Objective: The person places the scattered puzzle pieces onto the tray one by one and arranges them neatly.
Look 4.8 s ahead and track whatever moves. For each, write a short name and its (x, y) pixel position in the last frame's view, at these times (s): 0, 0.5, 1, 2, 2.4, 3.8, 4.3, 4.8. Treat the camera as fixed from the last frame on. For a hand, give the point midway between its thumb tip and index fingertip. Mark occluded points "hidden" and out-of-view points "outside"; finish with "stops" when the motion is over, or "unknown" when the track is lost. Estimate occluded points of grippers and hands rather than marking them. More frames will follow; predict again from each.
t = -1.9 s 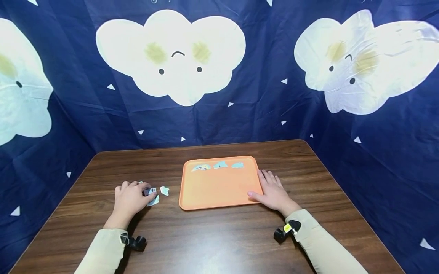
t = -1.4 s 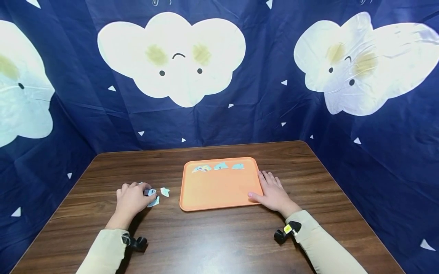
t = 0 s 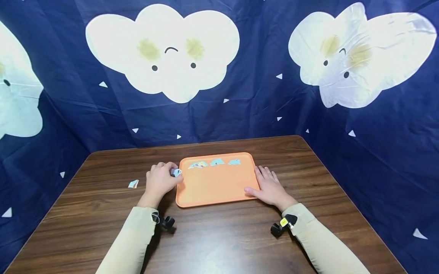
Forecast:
light blue puzzle piece with dark mark: (176, 173) (193, 166) (211, 165) (214, 170) (214, 170) (232, 164) (239, 164) (244, 163)
left hand: (171, 174) (188, 166) (206, 162) (208, 169) (209, 169) (227, 163) (235, 163) (240, 163)

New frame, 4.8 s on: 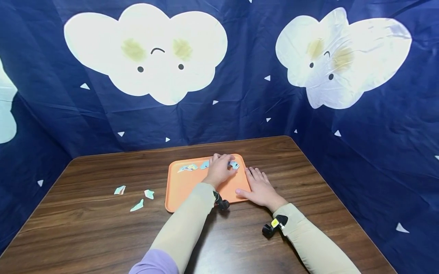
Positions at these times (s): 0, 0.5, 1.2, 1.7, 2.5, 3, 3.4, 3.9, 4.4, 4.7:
left hand: (230, 165) (232, 164) (232, 164) (211, 163) (203, 162) (189, 162) (170, 169) (144, 181) (139, 189) (142, 194)

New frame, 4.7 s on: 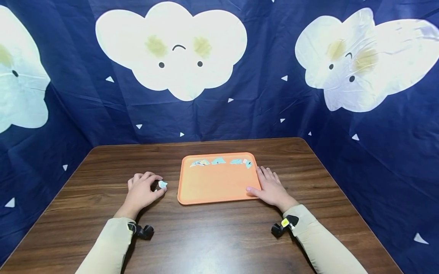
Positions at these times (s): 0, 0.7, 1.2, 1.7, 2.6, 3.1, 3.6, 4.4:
small light blue puzzle piece: (163, 185) (163, 184) (170, 179) (185, 175) (200, 171) (204, 171) stops
left hand: (156, 185) (159, 185) (167, 179) (182, 175) (198, 171) (201, 170) stops

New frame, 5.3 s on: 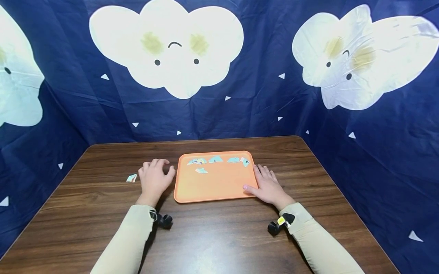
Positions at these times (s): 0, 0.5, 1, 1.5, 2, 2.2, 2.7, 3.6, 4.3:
light blue puzzle piece with red stripe: (132, 178) (132, 178) (132, 178) (133, 180) (134, 182) (134, 182) (131, 182) (157, 174) (181, 168)
left hand: (163, 166) (134, 175) (123, 180) (122, 184) (125, 181) (125, 182) (123, 185) (148, 177) (173, 170)

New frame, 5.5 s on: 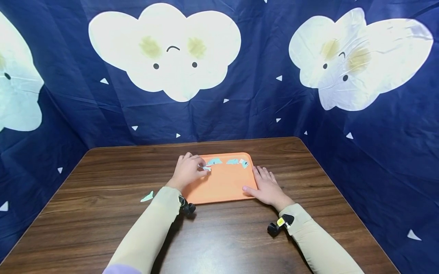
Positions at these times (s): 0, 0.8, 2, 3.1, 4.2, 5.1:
long narrow light blue puzzle piece: (147, 197) (147, 197) hidden (148, 197) (162, 185) (198, 170)
left hand: (200, 169) (204, 173) (170, 179) (144, 197) (156, 187) (194, 173)

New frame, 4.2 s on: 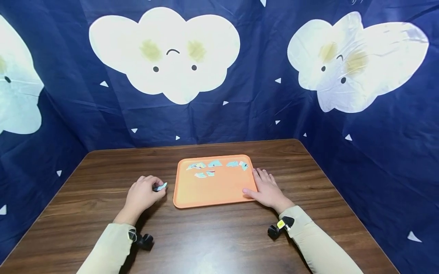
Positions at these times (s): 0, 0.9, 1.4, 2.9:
long narrow light blue puzzle piece: (161, 187) (198, 172) (212, 169) (236, 170)
left hand: (156, 189) (194, 175) (209, 172) (233, 172)

